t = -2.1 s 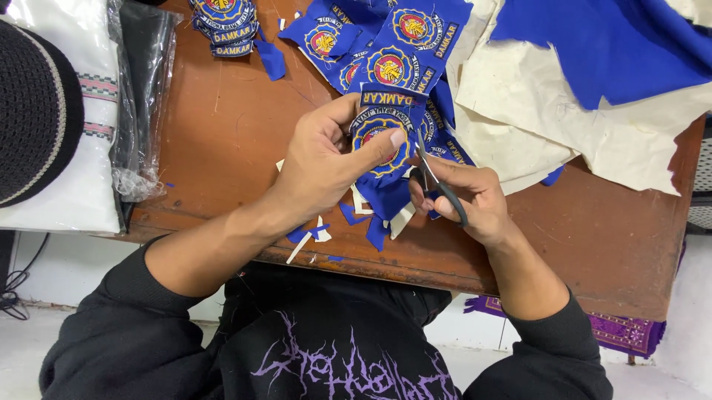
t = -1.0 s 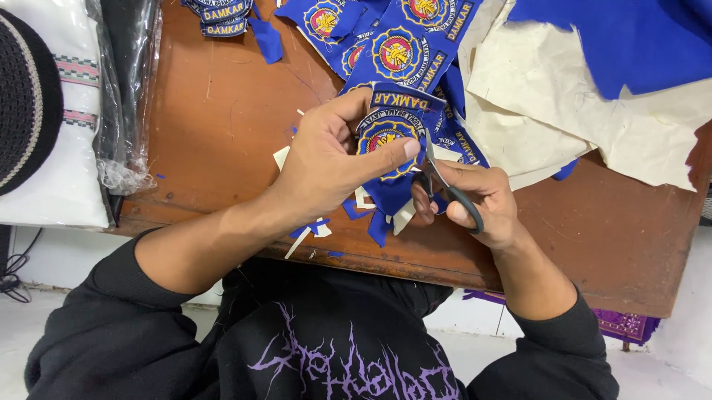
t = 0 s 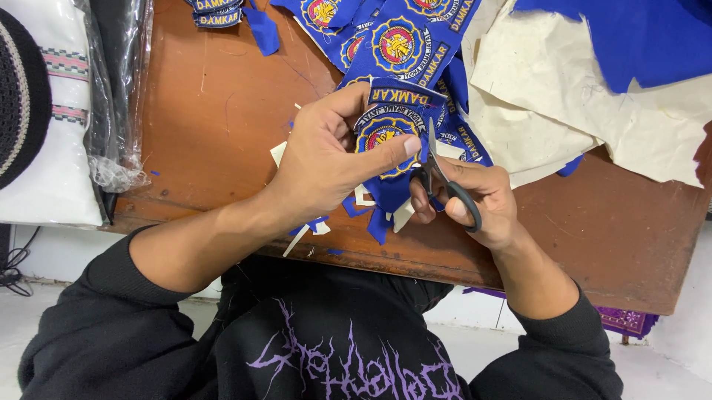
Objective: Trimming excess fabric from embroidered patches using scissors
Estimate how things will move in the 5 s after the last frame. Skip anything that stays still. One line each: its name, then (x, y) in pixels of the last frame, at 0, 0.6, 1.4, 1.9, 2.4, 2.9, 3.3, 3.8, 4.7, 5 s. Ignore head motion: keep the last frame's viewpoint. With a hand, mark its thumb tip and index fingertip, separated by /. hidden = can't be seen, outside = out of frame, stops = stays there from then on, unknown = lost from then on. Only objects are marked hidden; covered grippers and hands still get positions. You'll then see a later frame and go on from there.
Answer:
black-handled scissors: (439, 176) (438, 174) (437, 178) (433, 176) (429, 174) (432, 176) (429, 175) (429, 175) (470, 127) (466, 135)
blue embroidered DAMKAR patch: (394, 130) (394, 130) (392, 131) (391, 131) (388, 130) (393, 134) (390, 132) (390, 132) (399, 132) (408, 148)
left hand: (417, 143)/(404, 114) (417, 141)/(413, 113) (416, 144)/(403, 121) (414, 142)/(396, 123) (413, 139)/(406, 116) (414, 145)/(388, 140) (413, 142)/(397, 132) (414, 145)/(400, 130) (420, 143)/(416, 118) (432, 157)/(431, 134)
right hand: (447, 206)/(413, 187) (444, 204)/(409, 173) (445, 207)/(415, 196) (437, 206)/(413, 192) (431, 204)/(408, 152) (431, 202)/(408, 193) (428, 201)/(399, 169) (427, 199)/(408, 192) (438, 161)/(451, 121) (430, 161)/(452, 129)

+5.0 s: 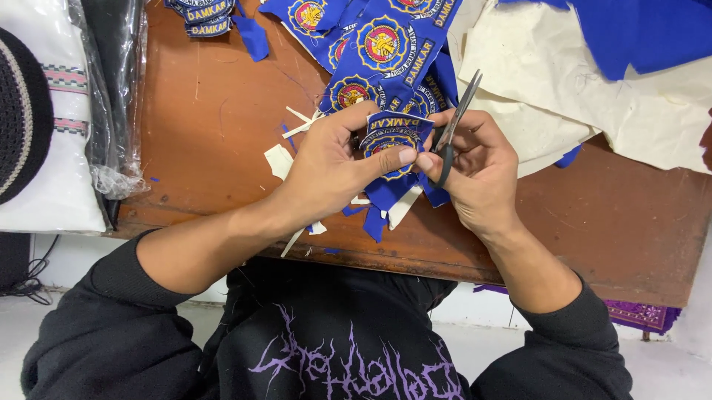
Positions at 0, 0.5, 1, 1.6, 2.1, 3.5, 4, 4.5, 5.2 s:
black-handled scissors: (453, 129) (424, 158) (459, 115) (449, 126) (453, 131) (451, 153) (449, 164) (445, 165) (440, 172)
blue embroidered DAMKAR patch: (394, 144) (370, 127) (384, 131) (394, 143) (406, 148) (382, 105) (393, 116) stops
left hand: (414, 152)/(414, 129) (397, 120)/(391, 111) (392, 108)/(399, 116) (420, 136)/(424, 127) (412, 138)/(419, 143) (391, 91)/(322, 117) (403, 106)/(328, 120) (401, 114)/(333, 128) (401, 116)/(338, 130)
right hand: (418, 157)/(438, 124) (398, 177)/(413, 147) (430, 134)/(449, 107) (419, 149)/(436, 113) (424, 149)/(446, 114) (452, 177)/(434, 142) (454, 193)/(428, 139) (446, 194)/(424, 140) (425, 196)/(430, 134)

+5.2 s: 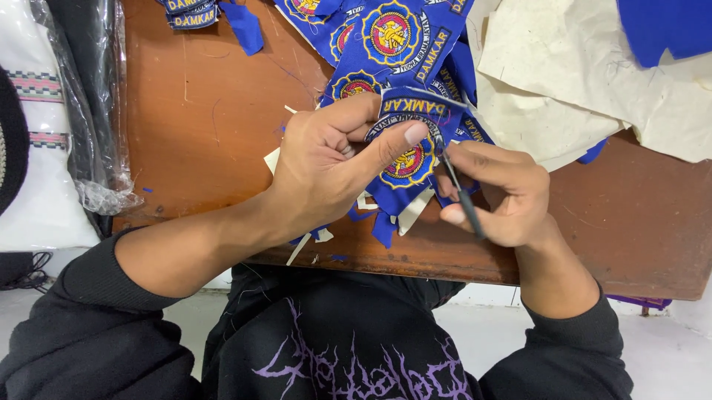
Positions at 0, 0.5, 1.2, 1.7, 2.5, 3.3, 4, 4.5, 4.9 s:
black-handled scissors: (457, 187) (448, 188) (450, 183) (456, 181) (459, 177) (460, 173) stops
left hand: (417, 133)/(345, 150) (417, 135)/(392, 151) (413, 132)/(412, 135) (411, 127)/(383, 141) (413, 138)/(360, 163) (413, 134)/(400, 155) (411, 131)/(404, 152) (413, 132)/(390, 160) (413, 131)/(394, 160)
right hand: (439, 211)/(446, 146) (430, 209)/(450, 150) (432, 200)/(446, 153) (439, 208)/(443, 154) (457, 203)/(447, 203) (459, 202)/(426, 166) (455, 201)/(424, 168) (456, 201)/(428, 187) (456, 200)/(427, 181)

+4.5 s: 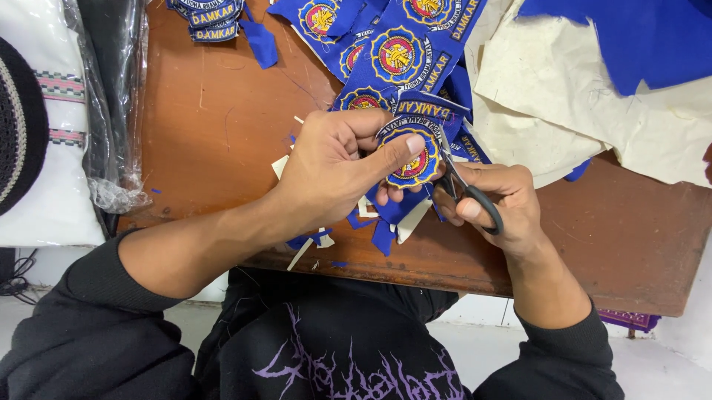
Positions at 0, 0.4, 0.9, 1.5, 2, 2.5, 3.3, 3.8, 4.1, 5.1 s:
black-handled scissors: (457, 180) (455, 179) (454, 178) (455, 178) (479, 151) (486, 141) (492, 156) (486, 172) (486, 136) (447, 187)
blue embroidered DAMKAR patch: (416, 141) (416, 142) (414, 142) (414, 142) (403, 134) (425, 158) (428, 169) (408, 142) stops
left hand: (420, 141)/(397, 166) (420, 141)/(401, 167) (420, 141)/(390, 168) (419, 145)/(394, 171) (413, 136)/(415, 111) (432, 157)/(405, 165) (437, 177)/(444, 154) (429, 131)/(429, 123) (427, 131)/(414, 130) (418, 135)/(397, 145)
right hand: (457, 206)/(430, 194) (457, 205)/(429, 189) (456, 205)/(427, 190) (456, 206)/(432, 198) (455, 186)/(459, 141) (447, 167)/(475, 133) (450, 181)/(479, 144) (448, 192)/(477, 159) (451, 158)/(477, 126) (444, 218)/(440, 163)

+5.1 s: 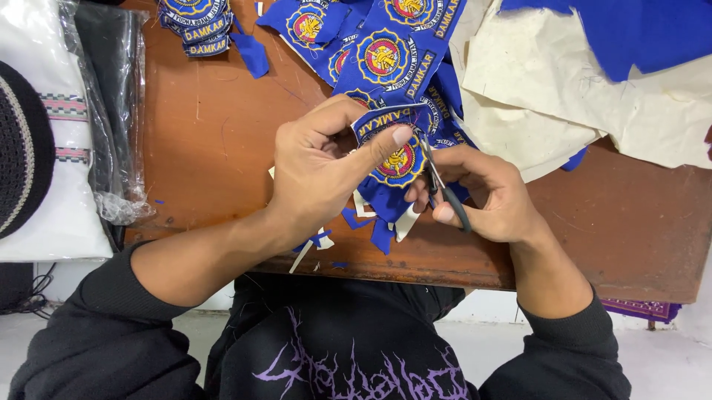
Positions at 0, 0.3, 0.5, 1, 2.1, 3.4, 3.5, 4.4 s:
black-handled scissors: (437, 181) (438, 182) (440, 181) (439, 180) (456, 164) (441, 180) stops
left hand: (402, 132)/(383, 142) (407, 138)/(383, 154) (410, 140)/(390, 155) (409, 138)/(372, 162) (407, 134)/(397, 137) (413, 145)/(413, 141) (413, 144)/(415, 139) (408, 140)/(406, 154)
right hand: (437, 213)/(429, 158) (436, 210)/(416, 158) (437, 207)/(417, 160) (438, 208)/(415, 158) (451, 192)/(437, 150) (440, 207)/(422, 174) stops

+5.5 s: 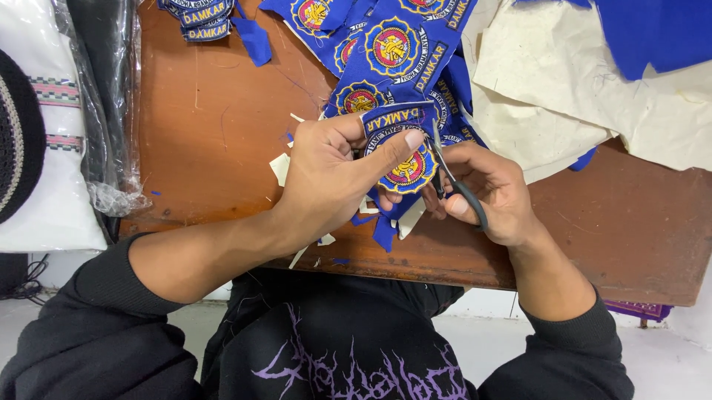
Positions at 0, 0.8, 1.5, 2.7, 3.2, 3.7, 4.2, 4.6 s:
left hand: (416, 135)/(401, 162) (415, 132)/(401, 160) (413, 131)/(405, 150) (414, 130)/(409, 135) (414, 134)/(387, 157) (411, 135)/(397, 150) (413, 136)/(378, 162) (412, 134)/(394, 156)

